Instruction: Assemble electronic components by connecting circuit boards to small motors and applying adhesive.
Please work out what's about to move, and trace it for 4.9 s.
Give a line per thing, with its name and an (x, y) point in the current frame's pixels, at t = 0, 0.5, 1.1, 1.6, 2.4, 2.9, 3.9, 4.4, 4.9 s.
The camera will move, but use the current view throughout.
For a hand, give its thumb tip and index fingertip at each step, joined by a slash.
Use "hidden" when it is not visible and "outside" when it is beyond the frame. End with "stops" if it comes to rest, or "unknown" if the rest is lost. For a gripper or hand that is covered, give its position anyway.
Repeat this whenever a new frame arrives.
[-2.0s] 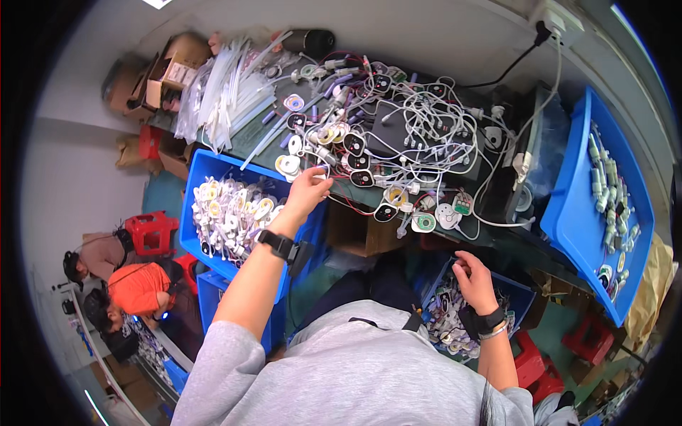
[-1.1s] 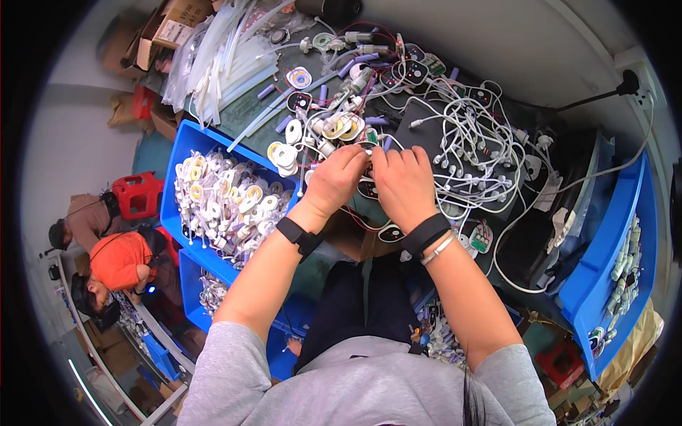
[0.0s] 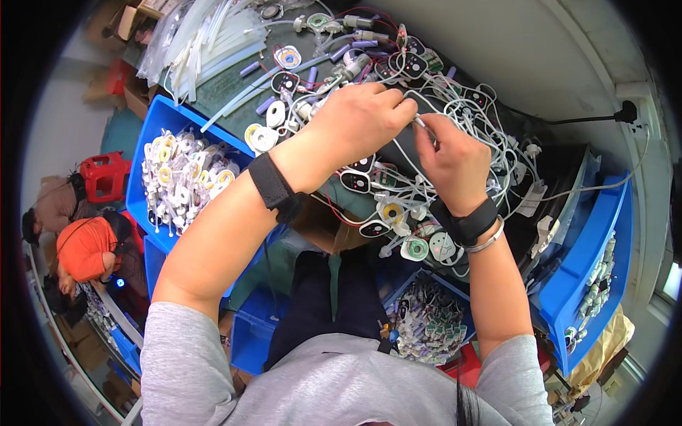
black and white control panel with circuit board and battery: hidden hidden (350, 174) (302, 155) (228, 292) outside (159, 239) (181, 116) (211, 89)
white charging cable: (420, 122) (440, 150) (493, 145) (487, 134) hidden hidden hidden hidden hidden
left hand: (392, 119)/(402, 111) (413, 137)/(410, 134) (380, 169)/(373, 171) (301, 120)/(332, 129) (253, 174)/(296, 186) (266, 297)/(302, 310) (189, 179)/(205, 184) (182, 102)/(196, 101) (204, 80)/(213, 81)
right hand: (423, 129)/(432, 138) (434, 154)/(436, 145) (496, 150)/(491, 152) (488, 139)/(484, 141) (445, 223)/(458, 210) (343, 343)/(349, 329) (330, 272)/(332, 261) (359, 260)/(359, 251) (382, 255)/(385, 247)

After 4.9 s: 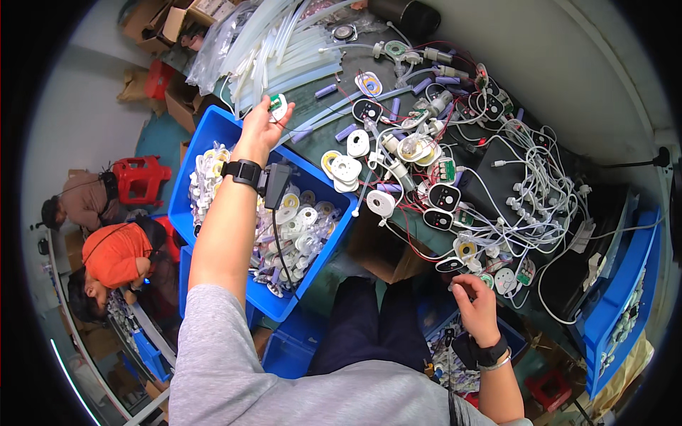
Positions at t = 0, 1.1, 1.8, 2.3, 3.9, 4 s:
black and white control panel with wired blue light: (443, 196) (443, 196) (443, 198) (449, 200) (446, 157) (451, 158)
left hand: (264, 96)/(274, 98) (281, 112)/(265, 106) (439, 198)/(440, 184) (444, 206)/(452, 194) (450, 150)/(444, 146) (458, 152)/(452, 149)
right hand: (455, 289)/(456, 281) (460, 197)/(465, 187) (464, 216)/(465, 214) (465, 216)/(468, 213) (426, 207)/(428, 203) (425, 209)/(426, 204)

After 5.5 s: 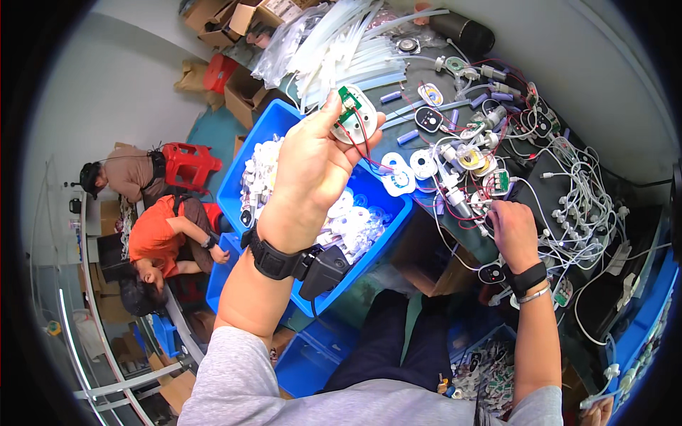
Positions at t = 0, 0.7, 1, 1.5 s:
black and white control panel with wired blue light: (353, 115) (325, 123) (303, 119) (326, 98)
left hand: (330, 93)/(357, 99) (308, 107)/(327, 110) (289, 105)/(305, 106) (314, 82)/(321, 88)

